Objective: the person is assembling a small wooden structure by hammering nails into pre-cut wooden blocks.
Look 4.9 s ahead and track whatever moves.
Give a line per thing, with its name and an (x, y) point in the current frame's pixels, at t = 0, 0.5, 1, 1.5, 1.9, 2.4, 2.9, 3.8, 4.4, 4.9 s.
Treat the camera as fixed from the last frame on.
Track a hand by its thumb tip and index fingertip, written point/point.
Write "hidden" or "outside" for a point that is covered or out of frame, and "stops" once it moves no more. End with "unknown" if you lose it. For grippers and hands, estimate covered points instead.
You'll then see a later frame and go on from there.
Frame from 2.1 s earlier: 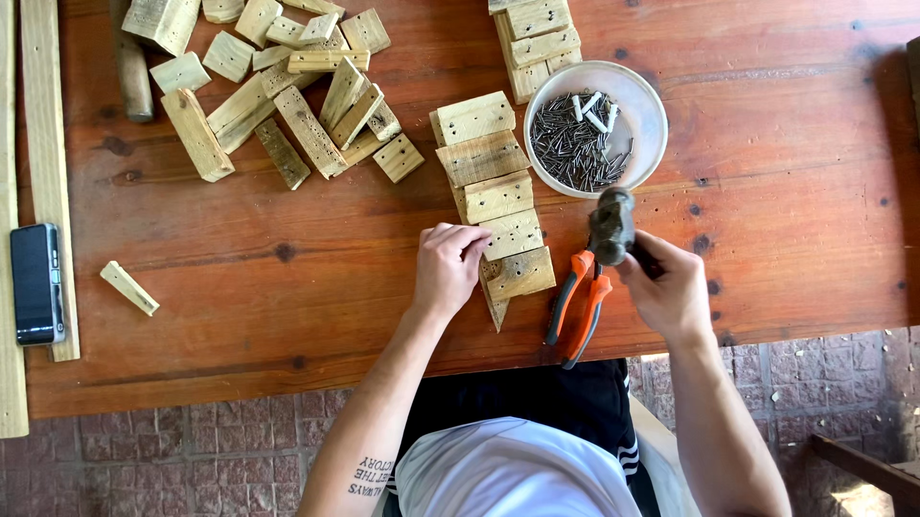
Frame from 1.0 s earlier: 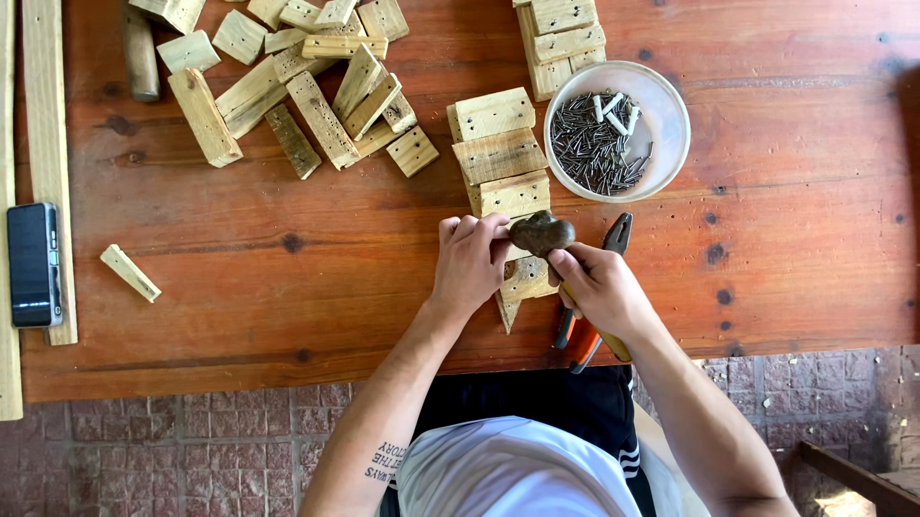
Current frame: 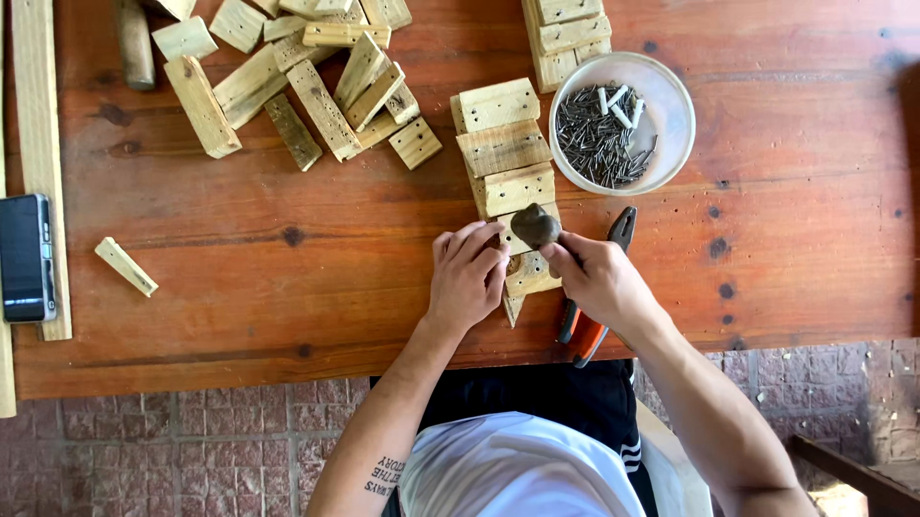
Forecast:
ball-peen hammer with yellow handle: (552, 241) (555, 241) (548, 236) (547, 241) (543, 242) (631, 236) (689, 257) (687, 250) (686, 246) (687, 241)
wooden strip with five nailed slats: (512, 190) (513, 187) (510, 186) (514, 192) (514, 187) (515, 180) (511, 146) (507, 152) stops
left hand: (507, 254)/(508, 252) (507, 253)/(509, 250) (506, 254)/(509, 251) (506, 255)/(510, 250) (506, 255)/(510, 250) (516, 245)/(511, 242) (512, 221)/(510, 210) (534, 255)/(521, 239) (584, 164)/(587, 166) (578, 151)/(590, 152)
right hand: (557, 243)/(553, 268) (558, 252)/(553, 257) (551, 252)/(547, 256) (551, 248)/(546, 248) (546, 253)/(543, 262) (628, 253)/(619, 237) (672, 265)/(689, 244) (661, 251)/(688, 231) (661, 248)/(688, 229) (664, 243)/(691, 225)

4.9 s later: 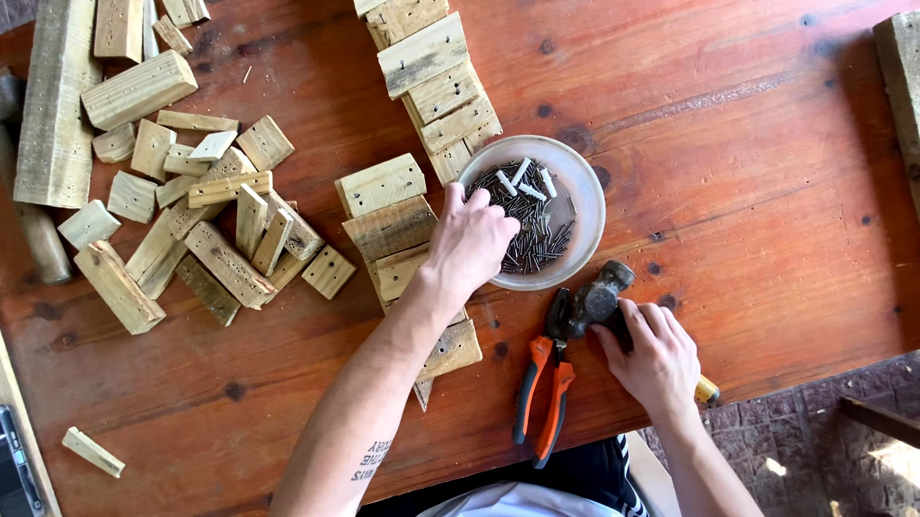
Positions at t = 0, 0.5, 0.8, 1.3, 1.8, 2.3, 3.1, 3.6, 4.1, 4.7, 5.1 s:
ball-peen hammer with yellow handle: (621, 319) (621, 321) (619, 319) (623, 320) (604, 363) (559, 373) (513, 375) (491, 377) (512, 375) (495, 374) (527, 349)
left hand: (491, 240)/(505, 237) (503, 237)/(511, 237) (514, 251)/(520, 242) (444, 350)/(450, 348) (449, 345)/(455, 347) (447, 339)/(454, 341) (453, 345)/(449, 338) (454, 346)/(436, 327) (443, 378)/(429, 363) (440, 372)/(413, 356) (438, 375)/(422, 358)
right hand: (599, 323)/(621, 301) (602, 324)/(623, 302) (601, 322)/(622, 301) (605, 327)/(622, 303) (591, 365)/(592, 344) (547, 381)/(548, 357) (506, 378)/(503, 394) (491, 378)/(489, 399) (498, 379)/(499, 392) (491, 376)/(500, 404) (515, 356)/(521, 380)

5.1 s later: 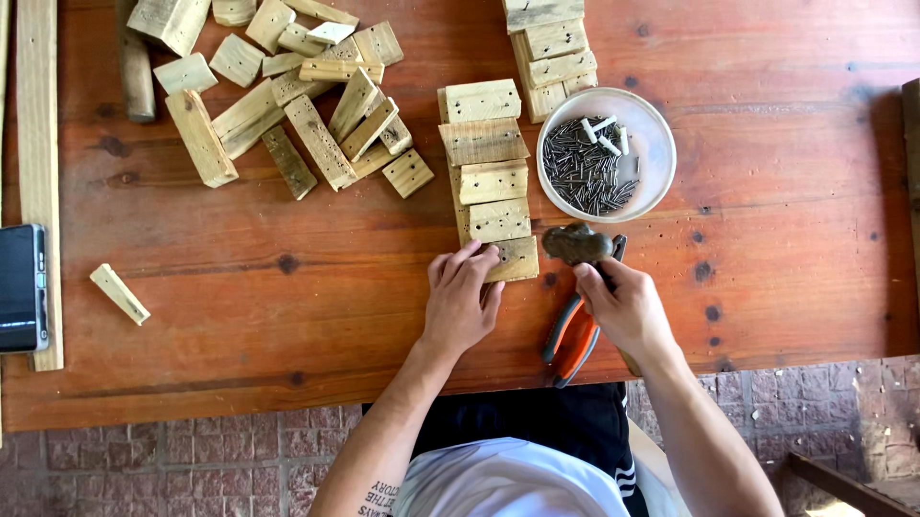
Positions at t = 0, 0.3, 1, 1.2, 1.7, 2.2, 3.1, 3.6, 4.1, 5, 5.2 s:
ball-peen hammer with yellow handle: (595, 266) (647, 272) (651, 283) (648, 283) (650, 281) (649, 281) (676, 280) (671, 294) (664, 301) (539, 279) (560, 282)
left hand: (501, 281)/(497, 256) (524, 264)/(522, 244) (563, 167)/(572, 161) (563, 167)/(582, 165) (567, 185)/(587, 188) (585, 171)/(590, 183) (482, 268)/(491, 268) (475, 261)/(495, 243) (478, 263)/(506, 245) (487, 268)/(476, 258) (483, 273)/(470, 252)
right hand: (584, 270)/(582, 295) (632, 279)/(637, 259) (634, 289)/(653, 265) (633, 291)/(648, 266) (634, 292)/(650, 264) (634, 291)/(647, 265) (658, 286)/(654, 289) (653, 299)/(650, 303) (651, 306)/(657, 285) (528, 283)/(535, 311) (543, 287)/(547, 315)

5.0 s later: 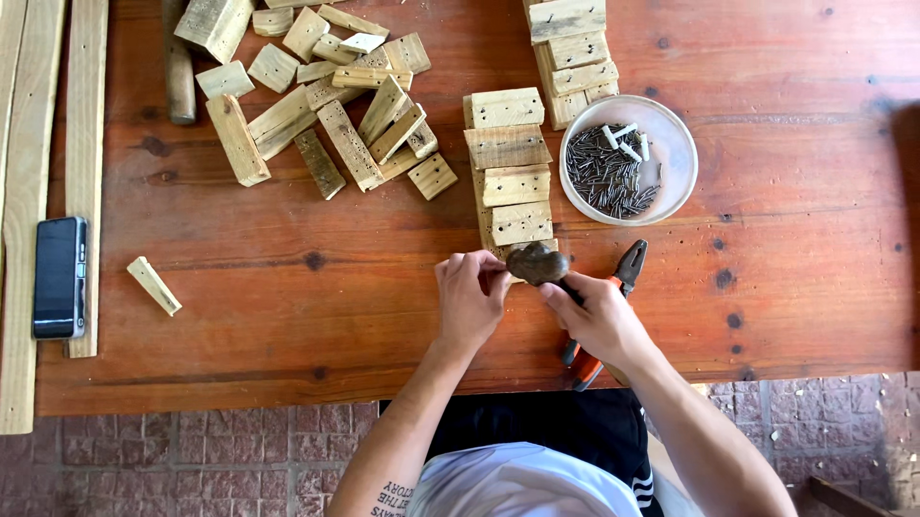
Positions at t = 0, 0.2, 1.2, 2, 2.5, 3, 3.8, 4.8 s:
ball-peen hammer with yellow handle: (559, 284) (581, 288) (611, 274) (667, 287) (708, 291) (719, 298) stops
wooden strip with five nailed slats: (512, 185) (512, 187) (515, 182) (516, 187) (494, 30) stops
left hand: (507, 274)/(496, 263) (503, 278)/(491, 257) (503, 288)/(496, 263) (521, 303)/(512, 267) (516, 309)/(497, 275) (497, 315)/(491, 303) (446, 218)/(453, 207) (375, 176)/(340, 149)
right hand: (548, 288)/(554, 316) (563, 292)/(566, 321) (586, 281)/(596, 321) (650, 300)/(655, 276) (685, 296)/(705, 270) (560, 302)/(561, 292) (507, 224)/(502, 208) (425, 162)/(432, 137)

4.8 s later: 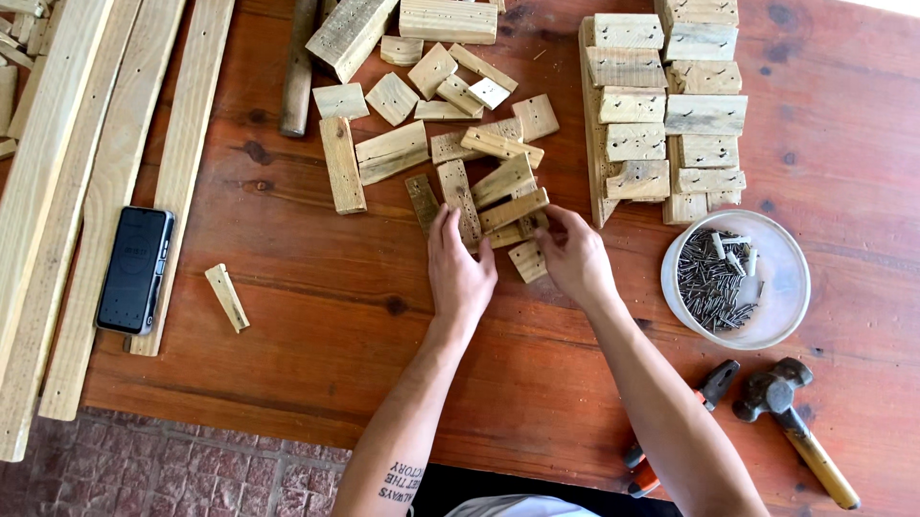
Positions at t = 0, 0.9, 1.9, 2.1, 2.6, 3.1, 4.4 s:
square wooden frame: (489, 187) (600, 333) (614, 330) (604, 326) (606, 327) (610, 330) (609, 336)
dark weathered wooden slat: (423, 203) (530, 323) stops
small square wooden block with holes: (529, 260) (631, 420) (653, 406) (656, 396) (672, 382) hidden (684, 395)
narrow yellow wooden slat: (502, 146) (625, 302) stops
pale grey-streaked wooden slat: (502, 181) (614, 334) (635, 331) (630, 327) (634, 338) (620, 347) (609, 350)
tan wooden slat: (515, 210) (622, 371) (645, 371) (645, 371) (645, 371) (623, 371) (615, 381)
left hand: (485, 242)/(457, 209) (586, 395)/(572, 359) (619, 368)/(625, 354) (614, 344)/(619, 326) (624, 349)/(629, 341) (596, 400)/(585, 372) (586, 396)/(579, 373)
right hand: (535, 235)/(545, 209) (626, 418)/(650, 376) (637, 418)/(665, 391) (644, 420)/(659, 393) (659, 404)/(667, 373) (633, 367)/(636, 340) (648, 363)/(648, 348)

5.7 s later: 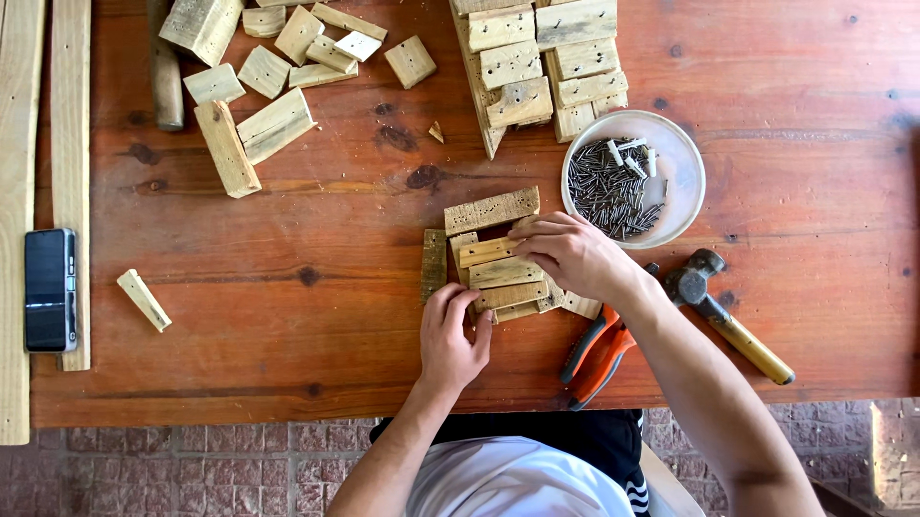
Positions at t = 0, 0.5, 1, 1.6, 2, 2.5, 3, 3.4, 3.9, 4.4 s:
dark weathered wooden slat: (434, 261) (434, 261) (432, 260) (414, 255) (484, 264) (499, 210) (496, 211) (492, 216) (491, 221) (383, 226)
left hand: (487, 311)/(478, 293) (487, 313)/(472, 292) (437, 294)/(420, 270) (418, 287)/(401, 270) (462, 299)/(459, 270) (469, 223)/(480, 210) (449, 222)/(462, 211) (460, 233)/(458, 216) (465, 232)/(459, 213) (385, 250)/(382, 250)
right hand: (521, 256)/(514, 255) (527, 254)/(512, 254) (552, 272)/(543, 265) (575, 271)/(568, 264) (544, 267)/(528, 243) (529, 219)/(532, 190) (533, 229)/(533, 206) (552, 236)/(550, 219) (548, 274)/(547, 252) (550, 280)/(550, 260)

